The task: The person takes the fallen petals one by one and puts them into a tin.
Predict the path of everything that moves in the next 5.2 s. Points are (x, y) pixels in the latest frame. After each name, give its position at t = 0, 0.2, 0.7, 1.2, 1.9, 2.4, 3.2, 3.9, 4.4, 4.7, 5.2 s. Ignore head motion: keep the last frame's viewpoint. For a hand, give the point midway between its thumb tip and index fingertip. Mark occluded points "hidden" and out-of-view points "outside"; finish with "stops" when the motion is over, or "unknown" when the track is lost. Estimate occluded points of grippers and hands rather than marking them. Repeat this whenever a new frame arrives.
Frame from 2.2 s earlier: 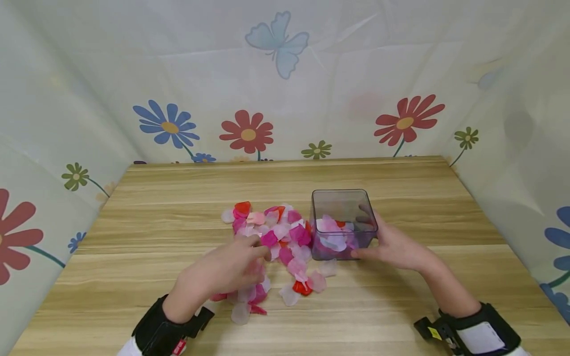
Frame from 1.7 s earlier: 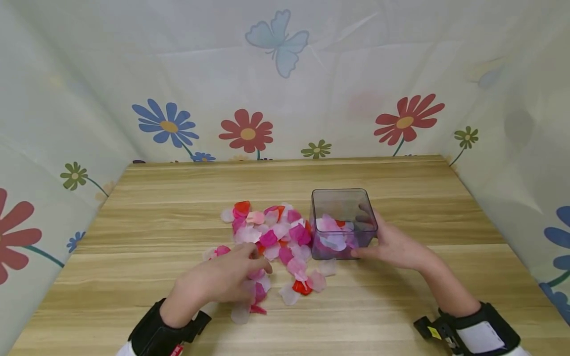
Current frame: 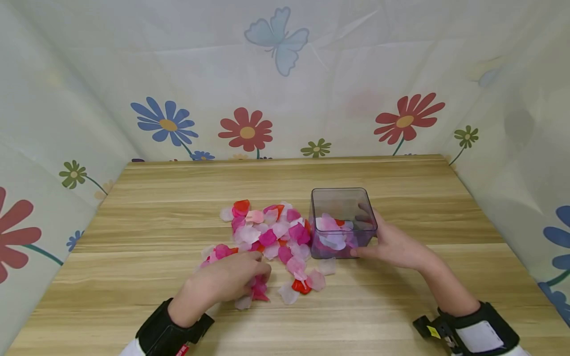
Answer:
bunch of hot pink and pale pink petals: (256, 292) (256, 291) (257, 288) (256, 288) (258, 275) (263, 264) (282, 246) (301, 228) (316, 216) (329, 207) (339, 208)
left hand: (266, 287) (266, 285) (261, 281) (265, 280) (270, 269) (275, 256) (291, 237) (307, 219) (320, 206) (330, 198) (341, 198)

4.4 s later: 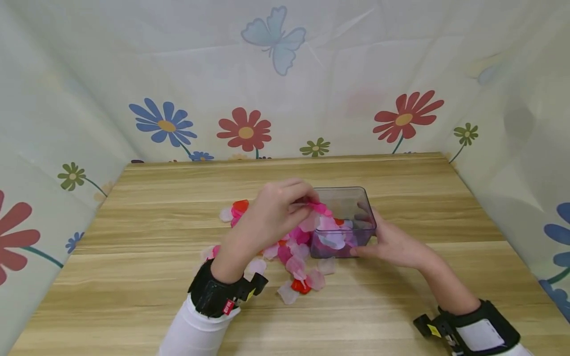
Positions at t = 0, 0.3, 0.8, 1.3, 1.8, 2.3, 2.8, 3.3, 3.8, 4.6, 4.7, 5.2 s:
bunch of hot pink and pale pink petals: (314, 215) (327, 206) (337, 206) (342, 214) (330, 226) stops
left hand: (319, 205) (328, 197) (340, 196) (346, 204) (348, 205) (341, 200) (310, 198) (303, 221) (301, 264) (312, 287) (313, 287) (317, 284)

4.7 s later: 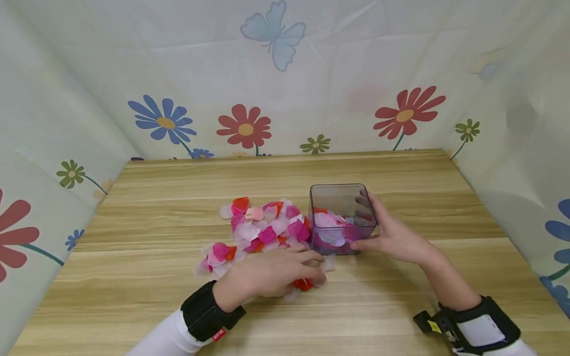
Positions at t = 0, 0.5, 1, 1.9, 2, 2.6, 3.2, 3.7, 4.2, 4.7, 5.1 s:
bunch of pale pink and red petals: (303, 284) (306, 284) (307, 283) (302, 281) (301, 281) (303, 278) (305, 267) (307, 252) (319, 223) (330, 216) (335, 212)
single translucent whitish petal: (328, 262) (330, 264) (322, 268) hidden hidden hidden hidden (307, 260) (338, 290) (371, 318) (371, 318)
left hand: (313, 284) (318, 281) (314, 283) (308, 278) (308, 278) (309, 279) (314, 263) (317, 249) (323, 225) (335, 215) (340, 211)

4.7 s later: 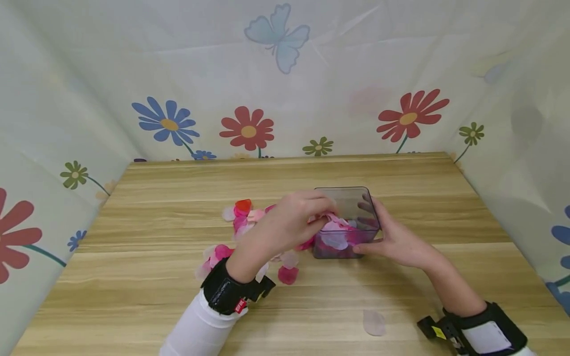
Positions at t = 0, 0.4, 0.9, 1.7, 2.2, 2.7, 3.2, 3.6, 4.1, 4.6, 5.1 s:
single translucent whitish petal: (374, 322) (374, 322) (374, 322) (374, 322) (374, 322) (374, 322) (370, 322) (368, 321) (364, 321) (360, 276) (343, 227)
left hand: (338, 218) (344, 214) (347, 211) (366, 248) (372, 299) (378, 321) (375, 327) (367, 324) (362, 314) (361, 274) (344, 225)

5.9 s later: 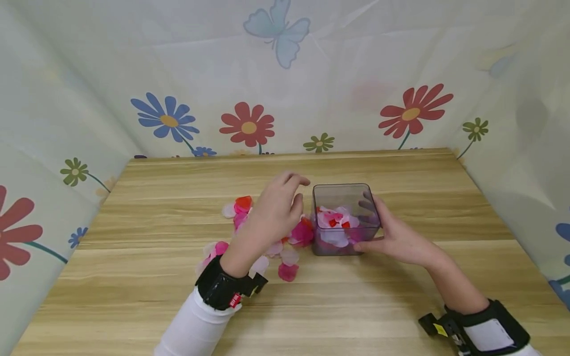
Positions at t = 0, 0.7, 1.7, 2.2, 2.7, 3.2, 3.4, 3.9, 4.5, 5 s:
bunch of red and magenta petals: (303, 231) (306, 231) (302, 233) (298, 224) (296, 217) (293, 210) (293, 209) (294, 204) (300, 194) (317, 191)
left hand: (311, 192) (313, 229) (306, 233) (303, 225) (299, 218) (296, 210) (295, 209) (296, 205) (302, 195) (316, 192)

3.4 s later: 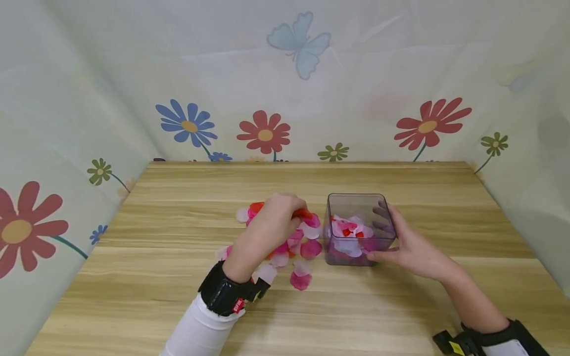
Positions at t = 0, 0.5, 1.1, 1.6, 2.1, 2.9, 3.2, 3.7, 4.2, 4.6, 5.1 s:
bunch of red and magenta petals: (307, 217) (308, 211) (315, 202) (333, 199) (348, 198) (360, 216) (369, 239) stops
left hand: (309, 216) (311, 212) (317, 203) (332, 200) (347, 199) (359, 212) (360, 212) (339, 199) (317, 213) (307, 231) (297, 246)

